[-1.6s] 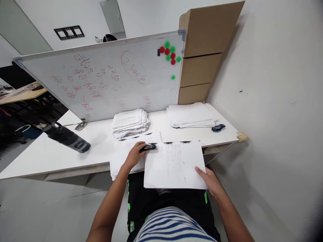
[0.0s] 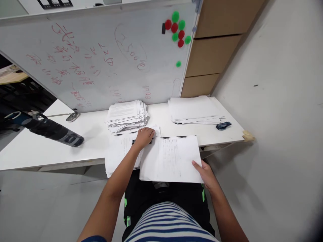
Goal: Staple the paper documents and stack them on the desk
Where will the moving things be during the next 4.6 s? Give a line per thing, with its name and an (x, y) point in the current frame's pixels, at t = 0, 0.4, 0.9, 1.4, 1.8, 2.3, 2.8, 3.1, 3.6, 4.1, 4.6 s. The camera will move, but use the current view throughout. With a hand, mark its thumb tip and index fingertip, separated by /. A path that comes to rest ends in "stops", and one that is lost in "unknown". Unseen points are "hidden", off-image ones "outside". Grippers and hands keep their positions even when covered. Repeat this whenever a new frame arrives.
black stapler: (141, 142) (142, 142) (147, 142) (145, 141) (145, 141) (143, 140) (130, 136) (85, 179) (83, 206) (99, 142) (99, 139)
printed paper set with black edge marks: (171, 159) (171, 159) (170, 160) (172, 160) (192, 155) (181, 153) (171, 156) (148, 154) (135, 151) stops
left hand: (154, 132)/(155, 133) (154, 133)/(156, 133) (155, 131)/(154, 130) (149, 143)/(146, 139) (149, 141)/(145, 140) (146, 142)/(144, 139) (129, 135)/(129, 136) (81, 177)/(86, 178) (79, 203)/(86, 208) (103, 139)/(98, 143) (103, 137)/(96, 142)
right hand: (193, 161)/(190, 159) (192, 161)/(190, 159) (190, 162)/(188, 160) (195, 160)/(191, 158) (222, 159)/(218, 155) (205, 159)/(202, 157) (193, 164)/(191, 162) (170, 151)/(168, 149) (167, 138)/(170, 131) (181, 121)/(184, 117) (179, 120)/(184, 116)

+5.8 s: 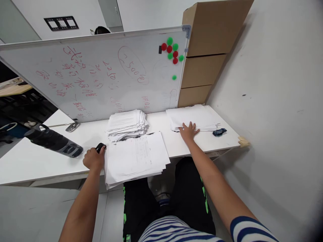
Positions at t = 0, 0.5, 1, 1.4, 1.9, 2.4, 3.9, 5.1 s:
black stapler: (99, 148) (99, 148) (99, 148) (94, 156) stops
white paper set with black edge smudges: (191, 117) (188, 117) (182, 115) (161, 123) (155, 160) (137, 143) (134, 148) (138, 163)
left hand: (104, 146)/(96, 151) (104, 147)/(96, 151) (104, 147)/(96, 151) (114, 145)/(115, 138) (132, 156)/(132, 153) (109, 152)/(109, 148) (119, 151)/(118, 147) (94, 156)/(91, 156)
right hand: (181, 127)/(183, 124) (183, 125)/(183, 124) (179, 126)/(178, 127) (187, 145)/(176, 145) (203, 147)/(187, 145) (173, 136)/(171, 132) (162, 147)/(160, 147) (160, 160)/(160, 157)

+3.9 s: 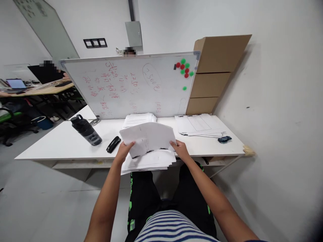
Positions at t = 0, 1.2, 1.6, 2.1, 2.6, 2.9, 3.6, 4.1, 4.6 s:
black stapler: (114, 144) (113, 144) (126, 143) (138, 143) (141, 143) (143, 144) (145, 146) (146, 146) (139, 146)
white paper set with black edge smudges: (148, 138) (153, 153) (162, 151) (170, 156) (172, 159) (172, 161) (165, 162) stops
left hand: (134, 141)/(133, 139) (112, 145)/(109, 145) (126, 145)/(123, 142) (138, 145)/(136, 142) (141, 145)/(138, 142) (142, 146)/(140, 143) (146, 138)/(145, 138) (153, 137)/(152, 138) (154, 138)/(153, 139)
right hand: (171, 141)/(169, 142) (168, 153)/(168, 151) (181, 156)/(180, 155) (190, 161)/(189, 159) (194, 162)/(192, 161) (193, 162)/(191, 161) (185, 161)/(182, 160) stops

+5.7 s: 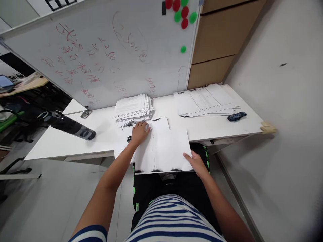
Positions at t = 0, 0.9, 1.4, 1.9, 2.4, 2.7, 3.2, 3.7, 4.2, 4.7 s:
black stapler: (132, 139) (131, 135) (119, 138) (104, 148) (103, 136) stops
white paper set with black edge smudges: (163, 153) (167, 149) (165, 149) (142, 139) stops
left hand: (149, 127)/(147, 124) (136, 135)/(134, 132) (122, 138)/(121, 136) (108, 146)/(105, 145) (106, 136)/(102, 138) stops
right hand: (183, 153)/(182, 150) (193, 149)/(190, 144) (186, 147)/(184, 143) (160, 138)/(162, 131) (181, 123)/(184, 117) (187, 112)/(191, 108) (189, 111)/(190, 110) (191, 111)/(190, 112) (188, 112)/(196, 108) (192, 112)/(193, 108)

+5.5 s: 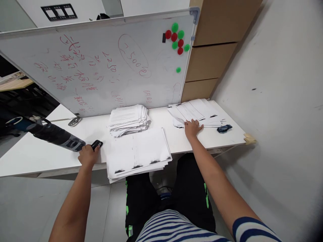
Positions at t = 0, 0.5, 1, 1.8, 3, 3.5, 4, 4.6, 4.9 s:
black stapler: (96, 145) (95, 145) (90, 154) stops
white paper set with box diagram: (191, 112) (186, 113) (168, 113) (156, 133) (144, 135) (148, 137) (148, 137) (152, 133) (153, 137)
left hand: (98, 145)/(91, 147) (97, 146)/(91, 146) (122, 139)/(108, 129) (133, 144)/(131, 138) (125, 143)/(118, 136) (126, 146)/(122, 140) (123, 144)/(120, 139) (135, 143)/(133, 138) (135, 143)/(132, 139)
right hand: (187, 122)/(185, 122) (186, 122)/(183, 121) (187, 122)/(183, 118) (197, 139)/(192, 138) (173, 142)/(172, 140) (174, 140)/(172, 137) (177, 136)/(176, 136) (174, 141)/(173, 138) (176, 143)/(175, 138)

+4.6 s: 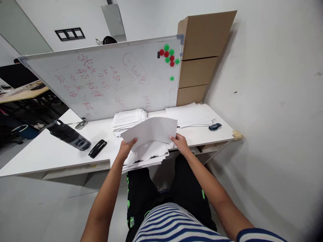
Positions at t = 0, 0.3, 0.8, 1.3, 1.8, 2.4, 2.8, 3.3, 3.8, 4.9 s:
black stapler: (97, 149) (97, 149) (97, 149) (97, 149) (97, 149) (99, 146) (104, 146) (133, 145) (140, 141) (137, 141)
white paper set with box diagram: (150, 130) (151, 134) (150, 141) (149, 145) (150, 145) (159, 149) (160, 149) (167, 152) stops
left hand: (136, 138)/(134, 135) (136, 139)/(134, 136) (135, 140)/(132, 141) (134, 144)/(132, 144) (132, 143)/(130, 143) (102, 146)/(97, 147) (105, 147)/(101, 146) (134, 147)/(132, 144) (141, 143)/(139, 139) (150, 130)/(150, 131)
right hand: (170, 136)/(169, 135) (171, 137)/(170, 135) (173, 139)/(172, 138) (174, 143)/(173, 147) (175, 143)/(174, 148) (180, 148)/(178, 151) (181, 149)/(178, 150) (190, 153)/(185, 154) (185, 153)/(180, 155) (185, 155)/(183, 157)

